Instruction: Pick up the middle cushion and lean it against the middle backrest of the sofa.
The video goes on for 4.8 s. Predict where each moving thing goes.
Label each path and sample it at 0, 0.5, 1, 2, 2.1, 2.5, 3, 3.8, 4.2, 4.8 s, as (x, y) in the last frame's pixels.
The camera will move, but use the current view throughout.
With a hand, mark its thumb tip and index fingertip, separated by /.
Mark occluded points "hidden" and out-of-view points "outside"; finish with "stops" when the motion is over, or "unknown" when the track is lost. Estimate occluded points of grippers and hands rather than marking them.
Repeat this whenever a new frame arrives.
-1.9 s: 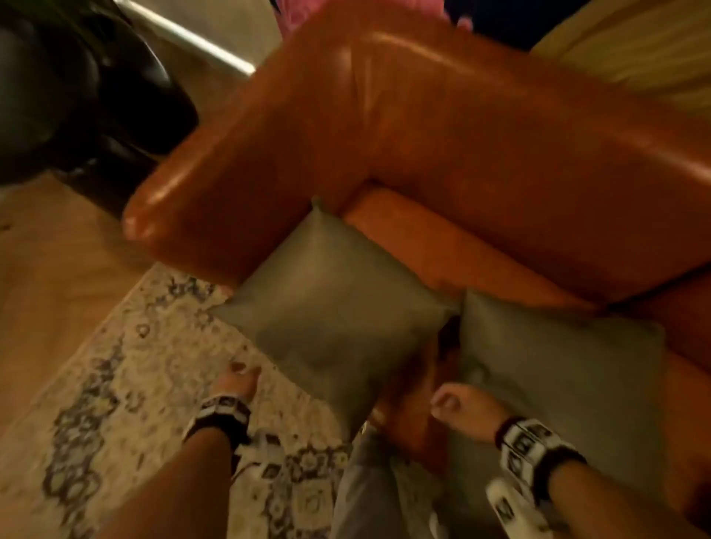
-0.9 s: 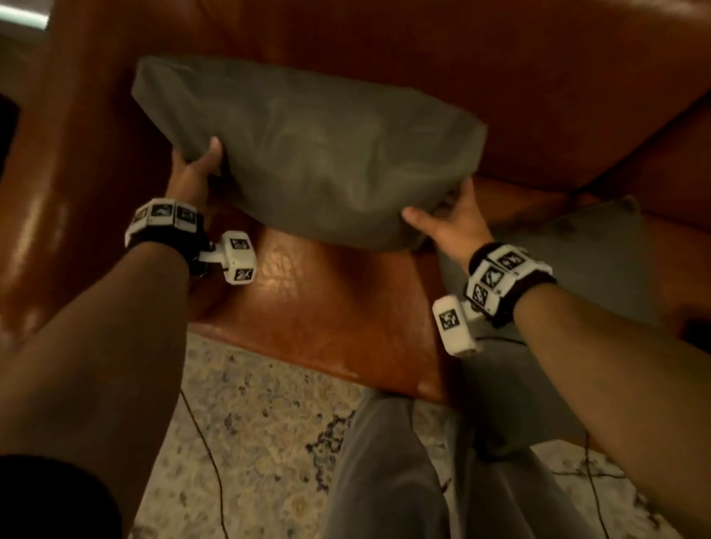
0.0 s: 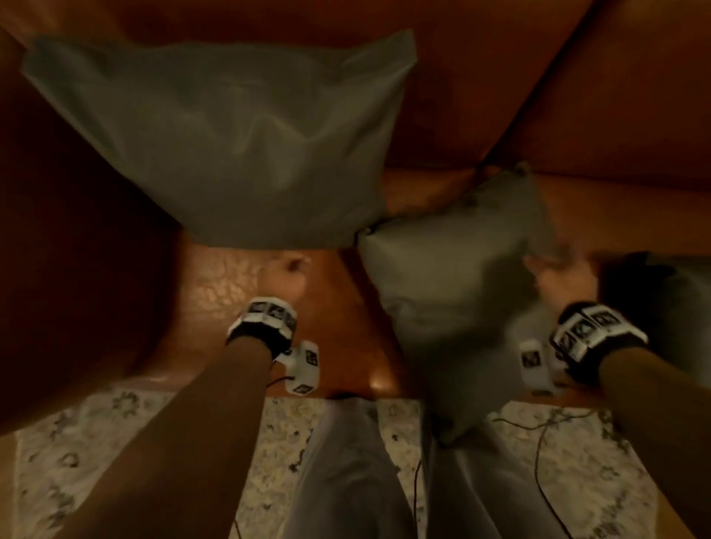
gray-green square cushion: (464, 295) (508, 311) (513, 315) (577, 162) (605, 170) (520, 280) (478, 286) (472, 292) (497, 314) (507, 151)
left hand: (300, 267)/(306, 266) (465, 282)/(424, 262) (469, 241)/(406, 252) (524, 175)/(460, 136) (559, 163)/(500, 115) (612, 261)/(609, 215) (468, 359)/(440, 375) (446, 309)/(412, 308) (455, 246)/(420, 252) (451, 138)/(424, 124)
right hand: (516, 256)/(535, 248) (592, 299)/(596, 300) (597, 283)/(591, 279) (707, 178)/(696, 166) outside/(703, 204) (557, 382)/(544, 384) (550, 226)/(554, 198) (564, 259)/(559, 247) (613, 250)/(603, 259) (673, 147)/outside

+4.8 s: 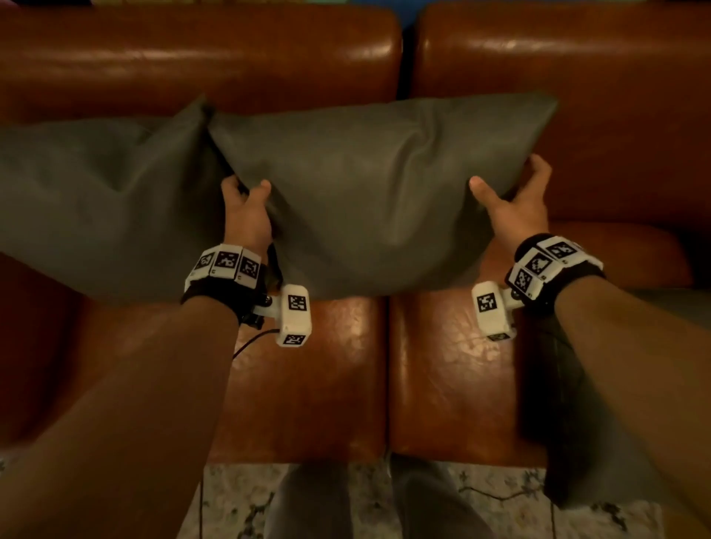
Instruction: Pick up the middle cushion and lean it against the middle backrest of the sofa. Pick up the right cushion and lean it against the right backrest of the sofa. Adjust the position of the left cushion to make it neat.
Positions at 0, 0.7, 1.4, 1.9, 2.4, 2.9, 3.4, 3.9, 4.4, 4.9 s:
gray-green square cushion: (633, 400) (633, 400) outside outside outside (701, 379) outside (699, 194) (675, 197) (675, 197)
left hand: (265, 182)/(251, 172) (323, 311)/(330, 317) (652, 323)/(621, 285) (622, 436)/(595, 448) (673, 303)/(632, 260) (562, 282)/(522, 284) (622, 156)/(597, 148) (593, 157)/(550, 149) (424, 310)/(438, 312) (118, 301)/(126, 303)
right hand: (478, 177)/(523, 155) (506, 377)/(502, 369) outside outside outside outside outside outside (594, 360)/(576, 345) (262, 286)/(270, 276)

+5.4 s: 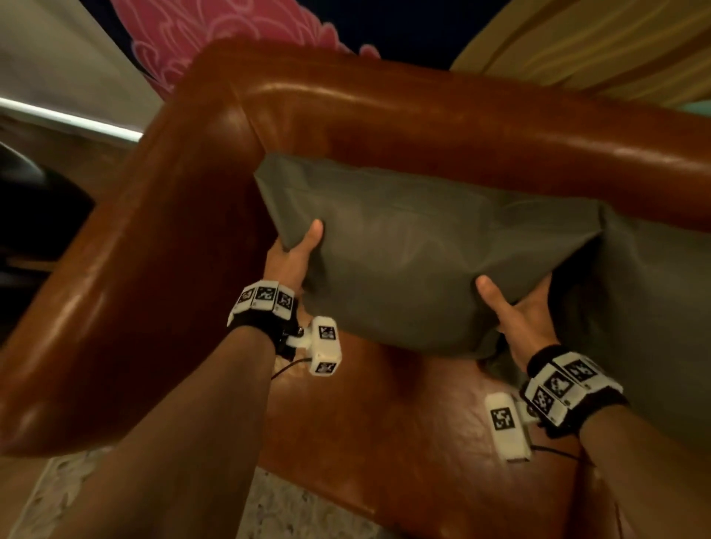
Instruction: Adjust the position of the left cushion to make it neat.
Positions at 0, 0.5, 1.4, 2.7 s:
gray-green square cushion: (411, 256) (368, 230) (354, 235) (354, 235)
gray-green square cushion: (644, 317) (644, 317) (644, 317) (682, 324)
left hand: (324, 222)/(307, 229) (283, 191)/(270, 202) (450, 363)/(456, 362) (639, 293)/(593, 274)
right hand: (474, 280)/(527, 250) (430, 243)/(489, 227) outside outside

